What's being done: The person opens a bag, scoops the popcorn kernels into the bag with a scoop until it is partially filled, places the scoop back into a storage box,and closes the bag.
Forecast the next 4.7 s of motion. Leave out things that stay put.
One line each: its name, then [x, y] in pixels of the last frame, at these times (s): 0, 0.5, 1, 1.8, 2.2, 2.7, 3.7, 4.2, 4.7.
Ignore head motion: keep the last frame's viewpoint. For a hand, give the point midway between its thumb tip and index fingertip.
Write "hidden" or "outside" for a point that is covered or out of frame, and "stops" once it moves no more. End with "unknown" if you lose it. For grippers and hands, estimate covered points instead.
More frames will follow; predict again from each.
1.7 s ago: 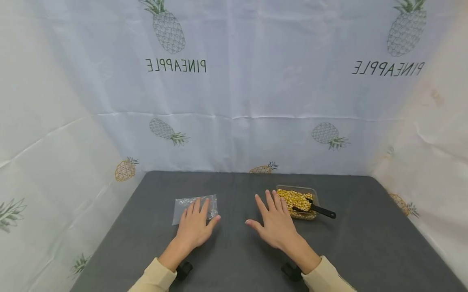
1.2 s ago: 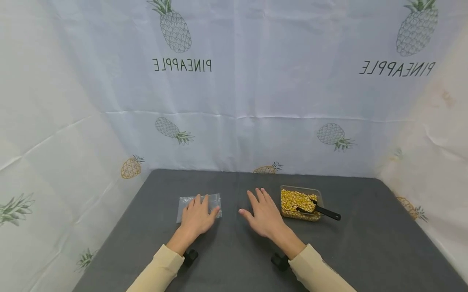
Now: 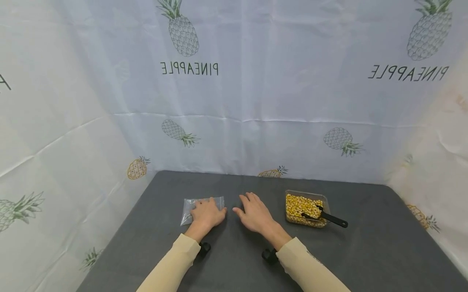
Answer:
clear plastic zip bag: [203, 210] [202, 210] [202, 209] [201, 209] [200, 209] [199, 209] [205, 205] [212, 207] [225, 208]
left hand: [217, 205] [218, 206] [216, 207] [216, 212] [214, 214] [213, 215] [214, 215] [222, 212] [230, 211]

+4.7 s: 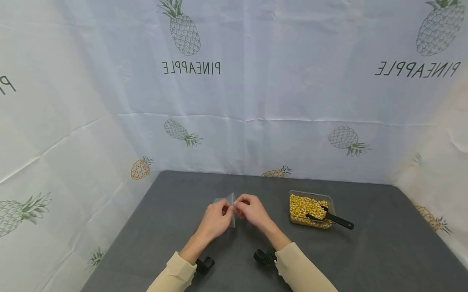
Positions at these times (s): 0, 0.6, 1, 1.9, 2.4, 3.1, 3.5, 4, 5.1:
clear plastic zip bag: [228, 209] [238, 210] [246, 214] [259, 218] [259, 218] [259, 217] [261, 223] [270, 217] [263, 215]
left hand: [233, 212] [239, 207] [248, 206] [259, 206] [256, 207] [253, 207] [251, 210] [257, 211] [277, 210]
right hand: [234, 207] [242, 204] [252, 204] [267, 204] [268, 204] [278, 207] stops

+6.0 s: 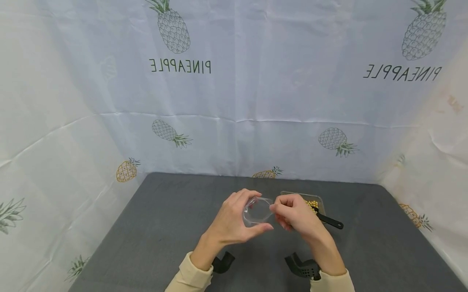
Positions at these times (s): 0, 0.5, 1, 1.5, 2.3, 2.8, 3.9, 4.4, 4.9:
left hand: [268, 214] [267, 209] [269, 206] [266, 207] [263, 208] [261, 213] [258, 222] stops
right hand: [278, 216] [276, 212] [272, 213] [273, 213] [275, 213] [276, 214] [297, 218] [313, 220] [322, 219]

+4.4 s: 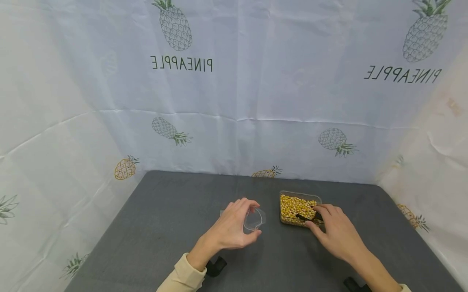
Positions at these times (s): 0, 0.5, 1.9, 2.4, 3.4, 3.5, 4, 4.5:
black plastic scoop: [314, 217] [314, 217] [315, 216] [316, 214] [314, 209] [313, 209] [308, 208] [300, 210]
right hand: [312, 219] [321, 219] [320, 217] [324, 216] [323, 212] [322, 211] [316, 211] [309, 210]

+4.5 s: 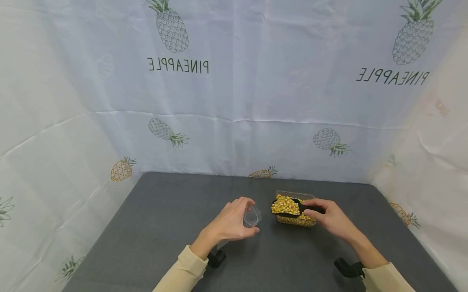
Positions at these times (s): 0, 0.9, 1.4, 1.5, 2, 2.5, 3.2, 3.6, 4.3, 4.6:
clear plastic zip bag: [248, 220] [250, 222] [250, 223] [250, 223] [250, 225] [250, 226] [242, 231] stops
black plastic scoop: [295, 208] [282, 212] [278, 213] [277, 214] [275, 215] [272, 215] stops
left hand: [257, 219] [260, 221] [262, 222] [262, 222] [264, 222] [264, 223] stops
right hand: [304, 209] [291, 213] [286, 214] [285, 214] [283, 216] [279, 216] [278, 216] stops

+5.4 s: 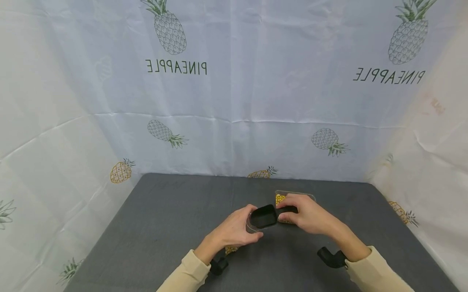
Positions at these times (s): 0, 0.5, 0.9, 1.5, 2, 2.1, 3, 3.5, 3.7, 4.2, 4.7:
black plastic scoop: [272, 214] [281, 209] [288, 208] [301, 207] [311, 208] [313, 208] [319, 208] [318, 209] [315, 209] [312, 211] [309, 211]
left hand: [262, 226] [255, 221] stops
right hand: [278, 217] [289, 211] [297, 208] [310, 210] [320, 211] [322, 211] [327, 212] [325, 212] [322, 213] [320, 214] [315, 216]

